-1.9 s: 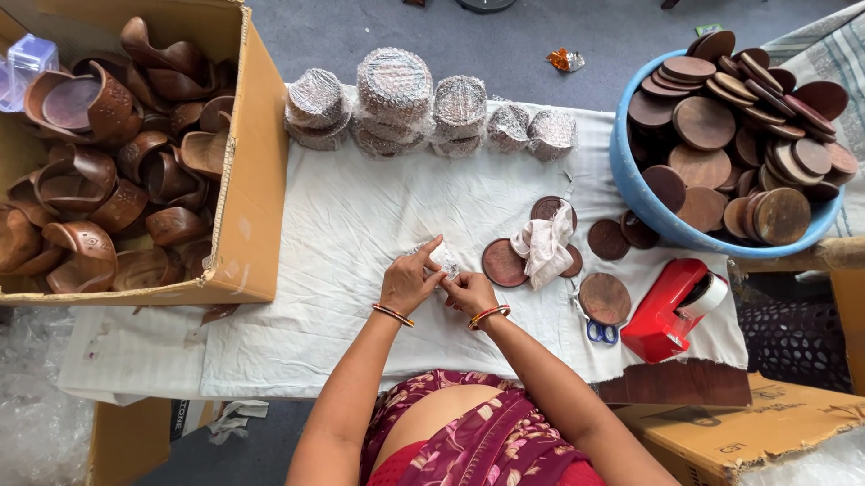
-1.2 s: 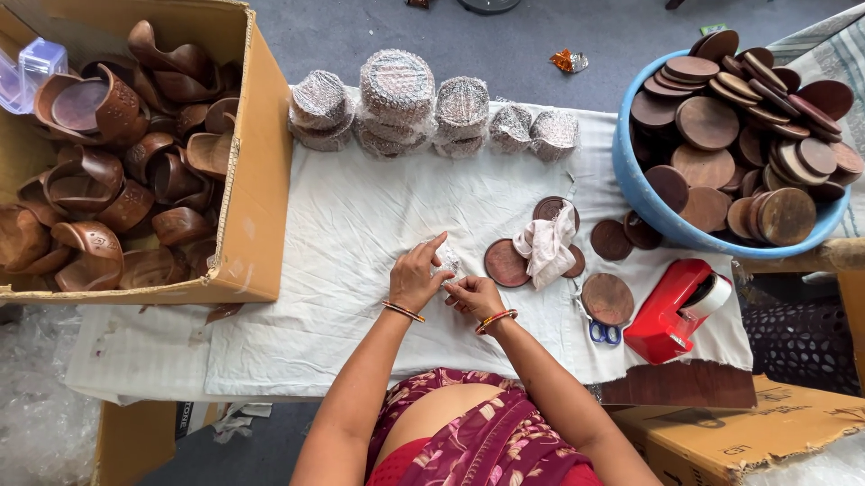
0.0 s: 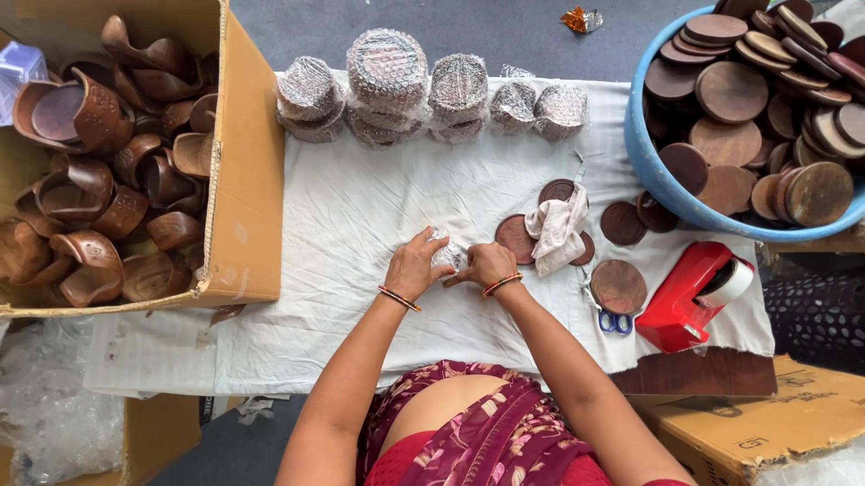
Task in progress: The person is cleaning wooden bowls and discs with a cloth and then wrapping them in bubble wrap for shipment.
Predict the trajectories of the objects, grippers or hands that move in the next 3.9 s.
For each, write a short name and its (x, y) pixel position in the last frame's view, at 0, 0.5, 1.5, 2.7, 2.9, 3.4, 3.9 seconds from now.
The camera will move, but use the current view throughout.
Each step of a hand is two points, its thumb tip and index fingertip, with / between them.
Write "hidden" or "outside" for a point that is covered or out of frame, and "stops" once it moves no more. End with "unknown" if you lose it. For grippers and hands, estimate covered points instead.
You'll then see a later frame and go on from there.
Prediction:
small bubble-wrapped bundle: (447, 257) (449, 254) (450, 258) (455, 257) (453, 261) (449, 270) (546, 112)
left hand: (452, 272)/(447, 238) (454, 267)/(446, 234) (449, 290)/(451, 236) (430, 262)/(435, 238) (434, 272)/(430, 243) (425, 282)/(421, 248) (431, 276)/(424, 243)
right hand: (447, 286)/(476, 268) (453, 286)/(478, 269) (460, 271)/(474, 262) (446, 291)/(471, 230) (446, 294)/(471, 231) (443, 297)/(470, 233) (524, 137)/(569, 95)

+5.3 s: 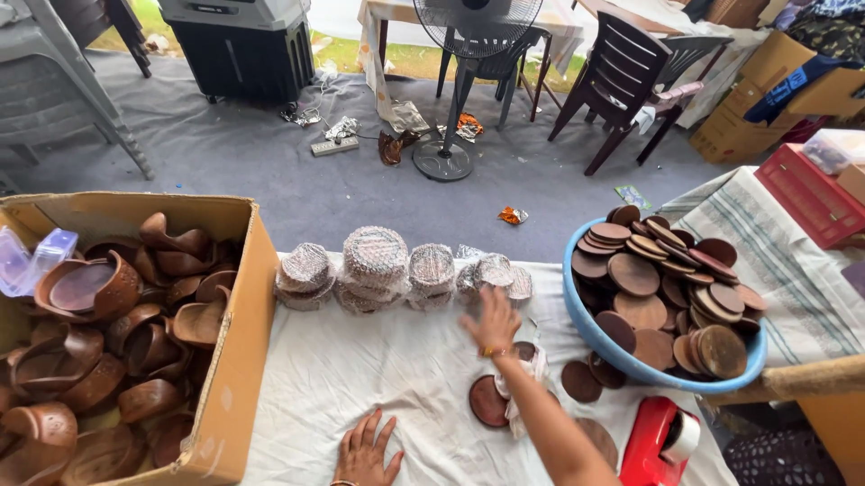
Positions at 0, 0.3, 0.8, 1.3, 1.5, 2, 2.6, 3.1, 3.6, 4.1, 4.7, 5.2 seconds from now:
white wiping cloth: (522, 387) (516, 371) (433, 425) (438, 448) (448, 443) (455, 441) (353, 403) (428, 412) outside outside (389, 464) (394, 470)
carved wooden bowl: outside outside outside outside outside outside (331, 396) (420, 440) (424, 475) (369, 477) (346, 465) outside
left hand: (400, 455)/(390, 418) (421, 475)/(408, 425) outside (96, 412)/(79, 375) (72, 410)/(57, 389) (16, 368)/(3, 339) (302, 368)/(326, 351) (371, 401)/(417, 389) (380, 406)/(404, 407) (347, 428)/(383, 400) (315, 433)/(367, 410) (299, 450)/(366, 426)
right hand: (459, 319)/(485, 286) (517, 379)/(525, 350) (425, 452)/(427, 451) (423, 450)/(424, 414) (425, 460)/(428, 420) (428, 453)/(432, 416) (341, 465)/(332, 434) (423, 479)/(424, 435) (456, 422)/(433, 420) outside/(378, 448) (402, 442)/(392, 432) outside

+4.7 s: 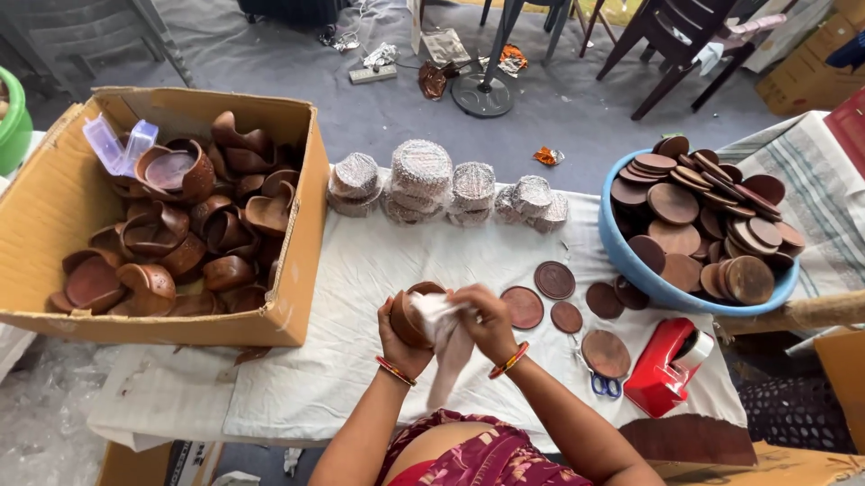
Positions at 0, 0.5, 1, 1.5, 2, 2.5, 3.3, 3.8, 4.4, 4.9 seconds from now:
white wiping cloth: (443, 333) (449, 338) (460, 346) (448, 340) (430, 336) (446, 345) (456, 333) (451, 342) (427, 349) (430, 297)
carved wooden bowl: (418, 315) (416, 328) (428, 333) (415, 330) (393, 326) (410, 324) (425, 316) (420, 319) (393, 322) (407, 326)
left hand: (386, 297)/(428, 287) (375, 307)/(428, 297) (388, 309)/(440, 301) (372, 307)/(430, 299) (351, 303)/(408, 292) (367, 302)/(424, 295) (387, 291)/(439, 290) (381, 294)/(435, 290) (353, 297)/(405, 285) (367, 301)/(418, 293)
right hand: (458, 312)/(451, 302) (567, 452)/(534, 414) (565, 473)/(559, 461) (500, 423)/(470, 412) (578, 453)/(549, 456) (494, 457)/(482, 453) unknown

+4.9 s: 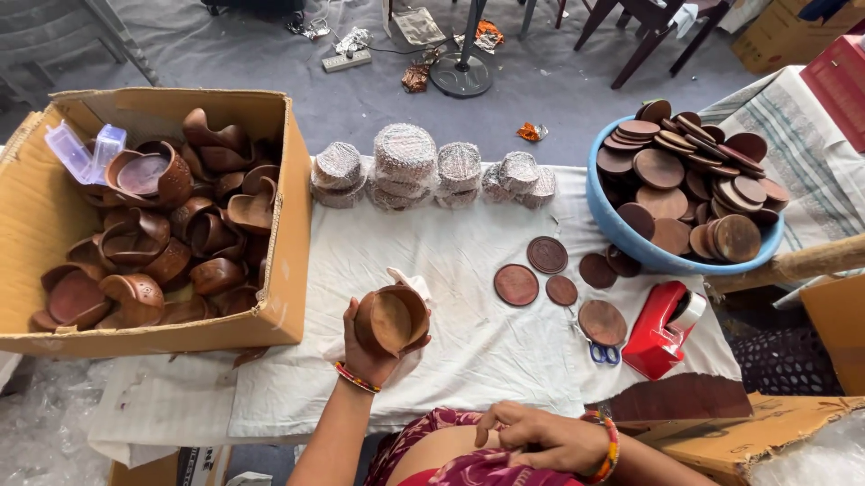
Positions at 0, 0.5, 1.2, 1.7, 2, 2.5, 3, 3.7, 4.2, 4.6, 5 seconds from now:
white wiping cloth: (414, 288) (425, 368) (450, 356) (454, 267) (446, 288) (448, 303) (450, 314) (448, 304) (451, 316) (439, 315) (442, 310)
carved wooden bowl: (392, 320) (413, 316) (430, 312) (406, 310) (421, 304) (438, 320) (433, 320) (439, 321) stops
left hand: (349, 298)/(401, 285) (368, 293)/(423, 283) (391, 283)/(446, 285) (372, 292)/(408, 275) (392, 279)/(429, 272) (437, 312)/(423, 296) (432, 313)/(420, 299) (421, 309)/(424, 301) stops
right hand: (511, 476)/(487, 457) (484, 381)/(464, 419) (465, 344)/(454, 266) (466, 274)/(462, 266) (417, 339)/(421, 321) (454, 333)/(440, 325) (532, 428)/(528, 415) (432, 363)/(434, 330) (431, 357)/(438, 336) (433, 362)/(439, 323) (428, 355)/(437, 314)

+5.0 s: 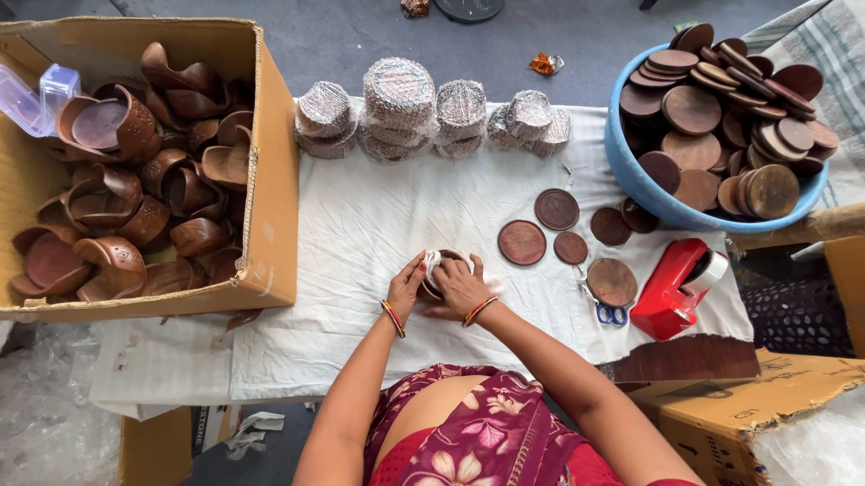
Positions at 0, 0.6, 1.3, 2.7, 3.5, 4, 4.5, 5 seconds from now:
white wiping cloth: (443, 269) (450, 288) (443, 287) (438, 247) (435, 251) (438, 250) (459, 290) (453, 258)
carved wooden bowl: (443, 275) (441, 282) (444, 277) (441, 256) stops
left hand: (424, 264)/(427, 254) (426, 266)/(428, 254) (428, 266)/(430, 259) (417, 237)/(425, 233) (423, 241)/(426, 236) (423, 243)/(425, 236) stops
right hand: (429, 315)/(438, 273) (436, 278)/(438, 265) (451, 289)/(452, 280) (421, 288)/(427, 259) (432, 286)/(435, 250) (431, 287)/(434, 241) (446, 287)/(441, 266) (460, 253)/(446, 242)

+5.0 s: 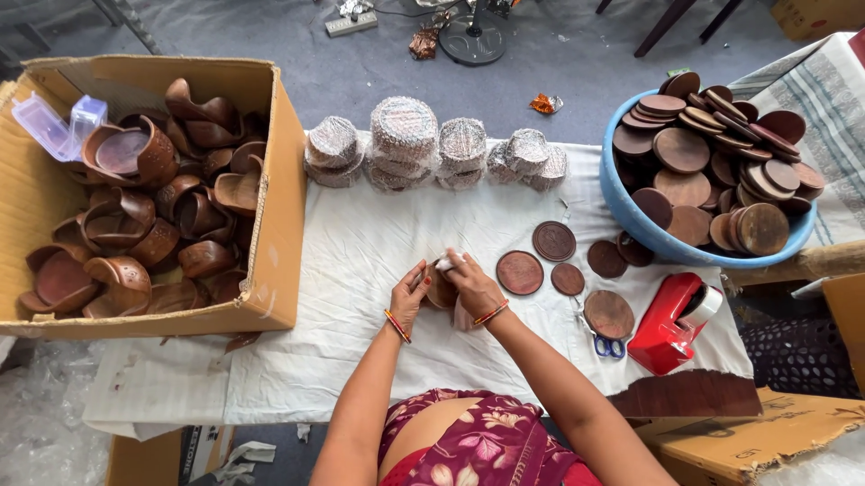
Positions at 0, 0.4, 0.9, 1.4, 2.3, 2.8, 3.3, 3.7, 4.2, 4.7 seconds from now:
white wiping cloth: (456, 286) (465, 317) (463, 290) (423, 286) (456, 277) (453, 287) (449, 279) (447, 283) (449, 281) (457, 292)
left hand: (430, 277)/(425, 261) (427, 276)/(424, 263) (426, 273)/(424, 260) (408, 268)/(428, 265) (436, 279)/(433, 267) stops
right hand: (463, 282)/(449, 271) (469, 302)/(466, 294) (464, 310)/(464, 290) (424, 310)/(420, 290) (435, 326)/(439, 289) (437, 314)/(443, 297) (434, 326)/(439, 286) (444, 316)/(449, 289) (435, 317)/(440, 276) (444, 306)/(440, 296)

